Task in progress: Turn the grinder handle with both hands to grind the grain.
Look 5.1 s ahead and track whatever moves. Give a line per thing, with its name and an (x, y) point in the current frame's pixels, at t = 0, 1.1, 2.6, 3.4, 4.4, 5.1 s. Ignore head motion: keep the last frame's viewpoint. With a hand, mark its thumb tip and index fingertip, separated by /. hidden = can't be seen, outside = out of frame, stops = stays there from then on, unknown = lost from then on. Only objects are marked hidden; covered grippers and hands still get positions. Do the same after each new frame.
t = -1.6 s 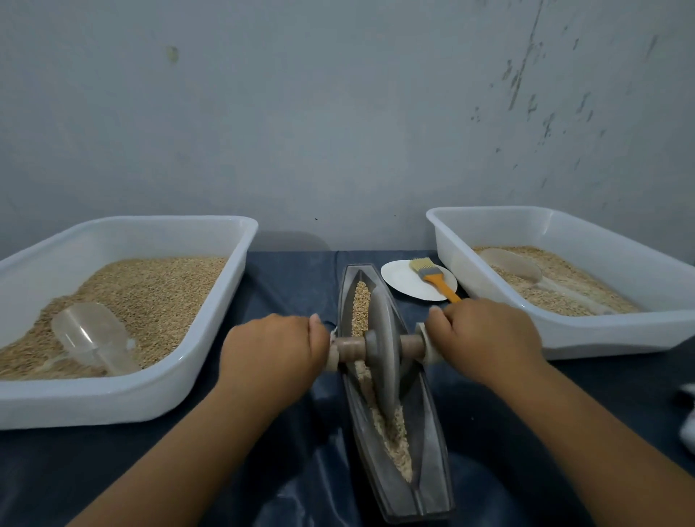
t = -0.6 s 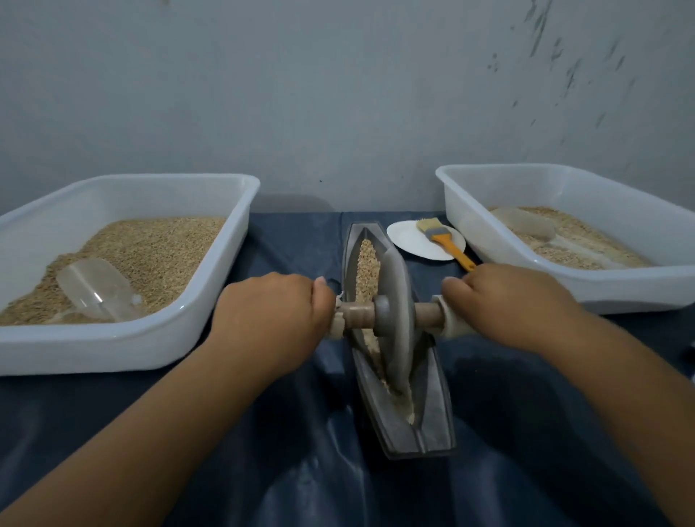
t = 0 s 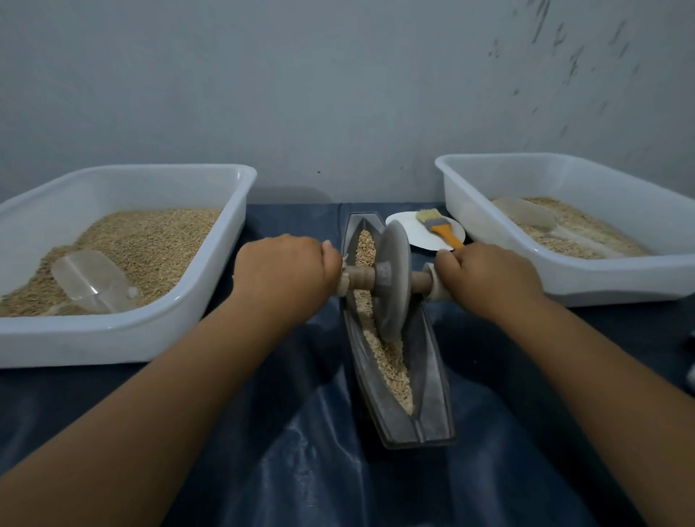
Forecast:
metal grinding wheel with wooden axle handle: (392, 279) (391, 308) (385, 297) (383, 274) (400, 312) (397, 306)
left hand: (317, 256)/(316, 244) (306, 296)/(298, 287) (306, 285)/(307, 272) (304, 276)/(310, 255) (302, 304)/(322, 266) (315, 284)/(315, 271)
right hand: (442, 248)/(456, 285) (440, 255)/(472, 298) (437, 248)/(461, 278) (433, 237)/(445, 258) (468, 277)/(478, 276) (445, 259)/(464, 285)

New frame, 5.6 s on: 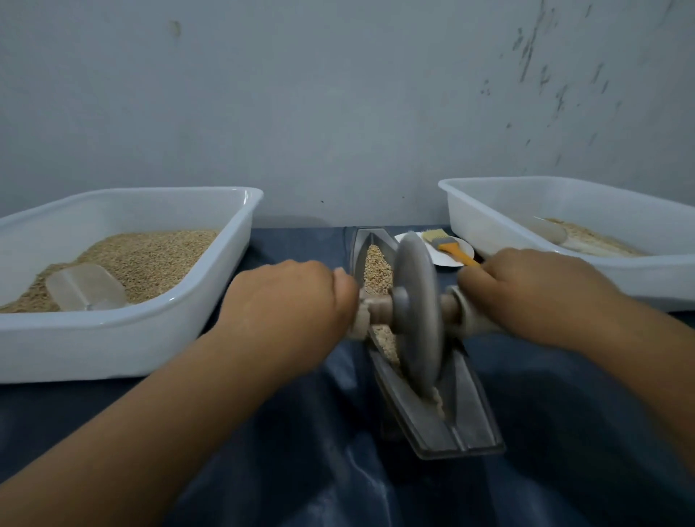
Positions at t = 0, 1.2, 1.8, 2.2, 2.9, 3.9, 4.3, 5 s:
metal grinding wheel with wooden axle handle: (416, 311) (406, 289) (394, 272) (399, 272) (395, 268) (404, 282) (405, 283) (409, 306)
left hand: (312, 310)/(333, 270) (328, 273)/(336, 254) (328, 260)/(330, 248) (334, 246)/(334, 245) (326, 263)/(335, 241) (336, 284)/(343, 268) (338, 262)/(339, 255) (347, 290)/(345, 287)
right hand: (463, 261)/(495, 299) (452, 261)/(473, 274) (442, 241)/(456, 263) (442, 237)/(453, 259) (436, 235)/(450, 253) (455, 277)/(460, 276) (446, 255)/(458, 272) (456, 285)/(463, 277)

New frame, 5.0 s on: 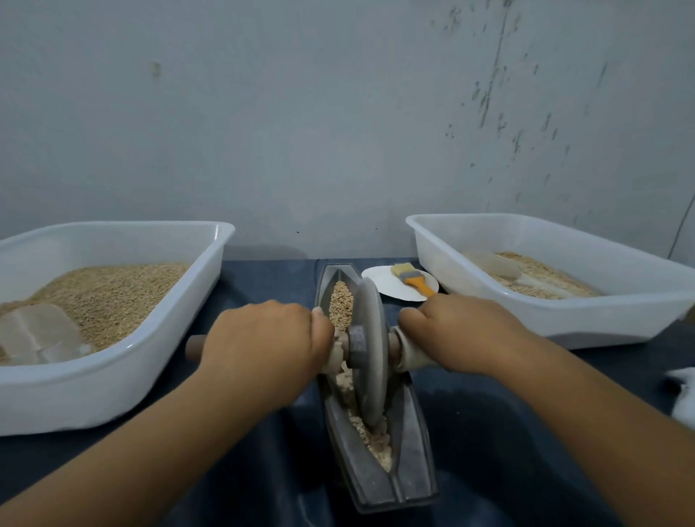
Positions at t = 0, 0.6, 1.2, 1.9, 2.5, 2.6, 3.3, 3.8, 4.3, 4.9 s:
metal grinding wheel with wooden axle handle: (368, 348) (363, 329) (357, 323) (364, 317) (366, 322) (371, 341) (372, 358) (371, 353) (364, 329) (367, 335)
left hand: (308, 332)/(306, 330) (306, 326)/(308, 312) (305, 306)/(299, 311) (306, 308)/(305, 306) (310, 314)/(303, 317) (311, 331)/(299, 335) (319, 321)/(296, 356) (319, 316)/(297, 358) (314, 303)/(302, 321) (310, 319)/(297, 334)
right hand: (414, 325)/(420, 319) (408, 316)/(414, 312) (386, 281)/(403, 316) (391, 284)/(410, 323) (396, 291)/(406, 318) (399, 307)/(416, 332) (395, 307)/(432, 354) (395, 305)/(431, 355) (393, 296)/(412, 331) (394, 300)/(418, 338)

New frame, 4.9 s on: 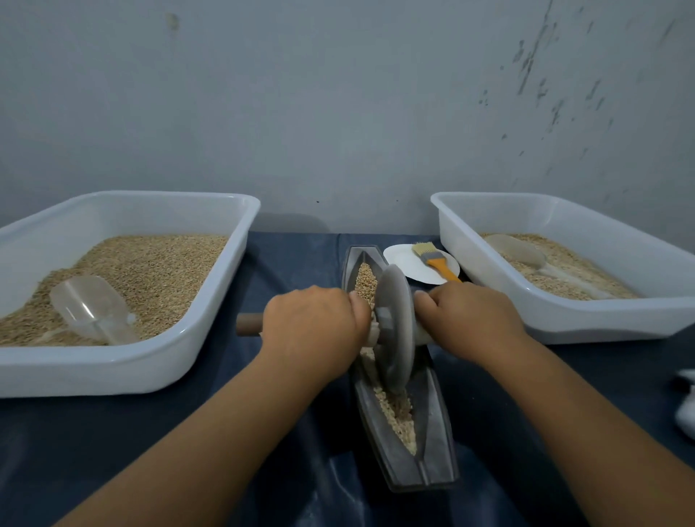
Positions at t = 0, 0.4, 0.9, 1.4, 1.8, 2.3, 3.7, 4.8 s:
metal grinding wheel with wooden axle handle: (394, 326) (385, 318) (386, 324) (393, 338) (397, 344) (383, 317) (405, 352) (392, 331)
left hand: (341, 308)/(330, 324) (340, 291)/(332, 299) (343, 287)/(325, 324) (348, 294)/(330, 333) (345, 308)/(321, 346) (298, 315)/(302, 292) (308, 335)/(288, 322) (315, 319)/(300, 314)
right hand: (421, 292)/(442, 331) (411, 275)/(429, 317) (411, 279)/(432, 324) (417, 289)/(441, 336) (424, 301)/(454, 345) (424, 274)/(441, 312) (453, 311)/(484, 359) (436, 292)/(455, 333)

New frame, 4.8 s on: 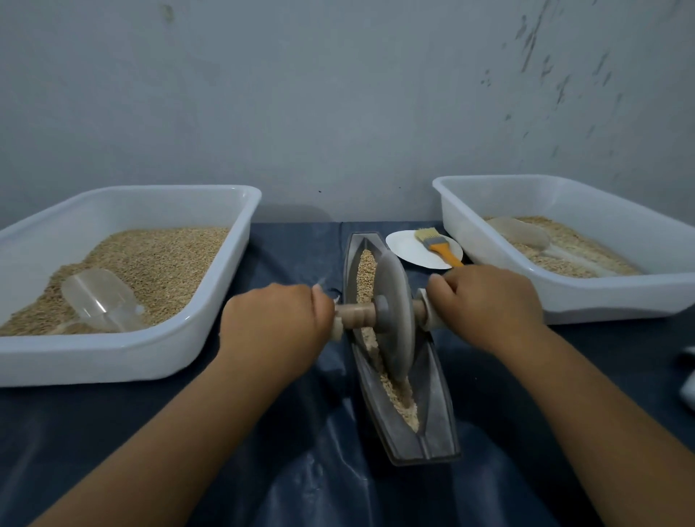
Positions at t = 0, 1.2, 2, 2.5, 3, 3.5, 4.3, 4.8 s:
metal grinding wheel with wooden axle handle: (393, 314) (398, 332) (391, 306) (396, 315) (399, 332) (394, 333) (388, 306) (396, 330)
left hand: (317, 304)/(303, 300) (320, 303)/(303, 335) (316, 289)/(310, 286) (317, 290)/(309, 298) (324, 299)/(305, 337) (319, 310)/(303, 349) (323, 283)/(310, 298) (325, 300)/(309, 339)
right hand: (437, 274)/(457, 314) (446, 286)/(469, 330) (434, 264)/(446, 305) (439, 276)/(451, 317) (444, 293)/(459, 326) (445, 306)/(456, 325) (430, 277)/(441, 302) (445, 305)/(452, 321)

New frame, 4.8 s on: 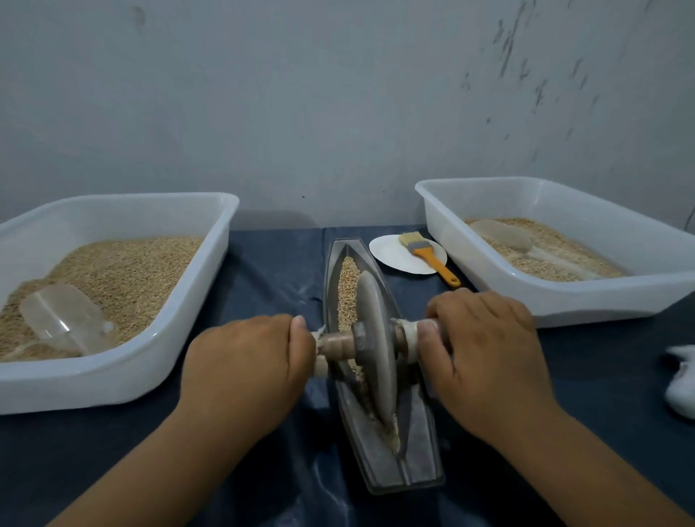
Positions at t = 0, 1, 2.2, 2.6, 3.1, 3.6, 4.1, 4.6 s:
metal grinding wheel with wooden axle handle: (375, 343) (365, 284) (365, 289) (369, 308) (382, 338) (361, 286) (378, 322) (366, 287)
left hand: (300, 314)/(283, 356) (289, 277)/(291, 252) (286, 289)/(293, 261) (287, 308)/(291, 291) (283, 337)/(293, 310) (277, 296)/(286, 265) (284, 312)/(291, 290) (287, 303)/(294, 276)
right hand: (424, 315)/(433, 331) (404, 245)/(414, 283) (412, 255)/(419, 287) (421, 270)/(431, 307) (444, 301)/(451, 322) (406, 250)/(418, 276) (431, 284)/(446, 316) (411, 256)/(423, 282)

